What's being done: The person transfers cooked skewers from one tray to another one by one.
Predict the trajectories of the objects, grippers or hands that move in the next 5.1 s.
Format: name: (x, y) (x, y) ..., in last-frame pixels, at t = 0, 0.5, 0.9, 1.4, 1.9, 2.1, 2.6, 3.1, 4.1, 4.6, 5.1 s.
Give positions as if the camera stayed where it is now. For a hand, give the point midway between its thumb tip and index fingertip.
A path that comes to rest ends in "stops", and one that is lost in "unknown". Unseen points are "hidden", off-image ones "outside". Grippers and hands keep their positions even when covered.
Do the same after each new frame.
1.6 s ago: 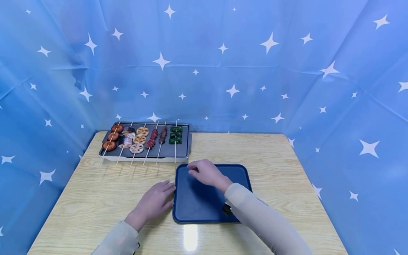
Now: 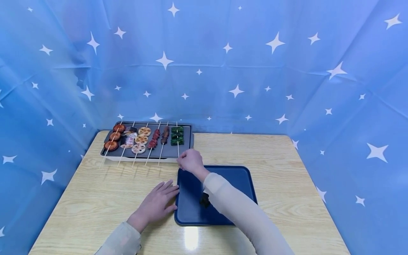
green pepper skewer: (177, 137) (176, 132) (187, 129) (211, 130) (229, 141) (232, 149) (236, 169) (239, 180) (240, 181) (243, 183) (243, 183)
right hand: (182, 161) (185, 157) (195, 158) (215, 163) (236, 176) (241, 184) (248, 205) (253, 216) (251, 212) (254, 215) (255, 215)

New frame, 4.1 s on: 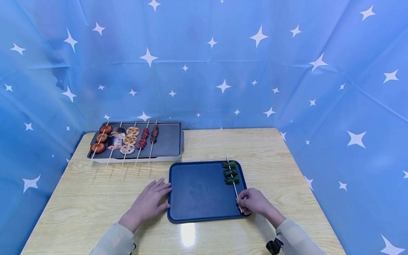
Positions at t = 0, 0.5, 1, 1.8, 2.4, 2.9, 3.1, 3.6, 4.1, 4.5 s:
left hand: (176, 197) (176, 197) (176, 197) (176, 197) (176, 197) (175, 196) (171, 188) (155, 171) (151, 170) (156, 167)
right hand: (243, 204) (246, 207) (247, 207) (249, 198) (253, 186) stops

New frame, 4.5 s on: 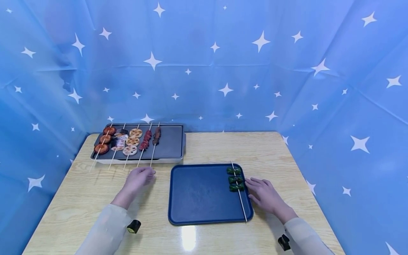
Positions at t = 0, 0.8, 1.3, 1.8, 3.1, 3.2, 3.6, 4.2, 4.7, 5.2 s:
brown meat skewer: (156, 138) (156, 138) (156, 138) (158, 131) (201, 145) (202, 148) (211, 164) (219, 178) (221, 178) (222, 180)
left hand: (158, 169) (160, 163) (159, 161) (160, 158) (199, 177) (201, 180) (212, 195) (222, 209) (228, 208) (233, 211)

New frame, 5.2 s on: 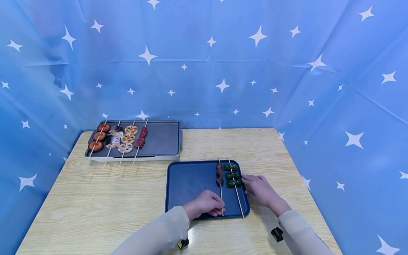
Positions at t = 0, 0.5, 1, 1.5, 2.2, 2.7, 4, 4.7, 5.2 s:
left hand: (230, 207) (233, 210) (233, 208) (229, 203) (191, 173) (157, 158) (136, 163) (141, 163) (143, 162)

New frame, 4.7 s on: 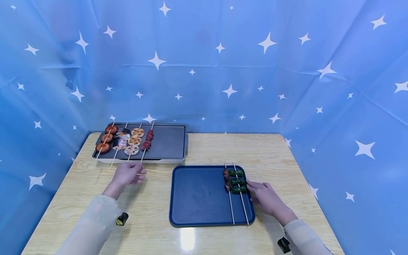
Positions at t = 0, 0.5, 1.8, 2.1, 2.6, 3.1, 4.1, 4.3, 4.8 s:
red meat skewer: (148, 141) (148, 141) (148, 141) (149, 138) (153, 134) (158, 133) (187, 141) (194, 145) (201, 155)
left hand: (147, 166) (149, 165) (149, 163) (149, 161) (154, 159) (160, 159) (185, 170) (191, 173) (202, 185)

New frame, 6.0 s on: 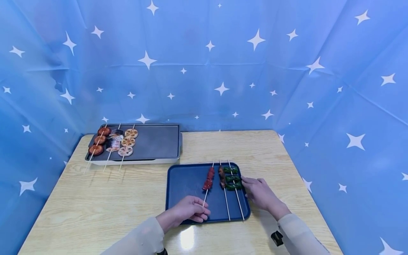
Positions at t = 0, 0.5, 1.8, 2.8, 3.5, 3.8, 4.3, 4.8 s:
red meat skewer: (209, 180) (211, 180) (216, 184) stops
left hand: (211, 208) (216, 207) (226, 215) (218, 207) (188, 180) (171, 170) (146, 161) (125, 165)

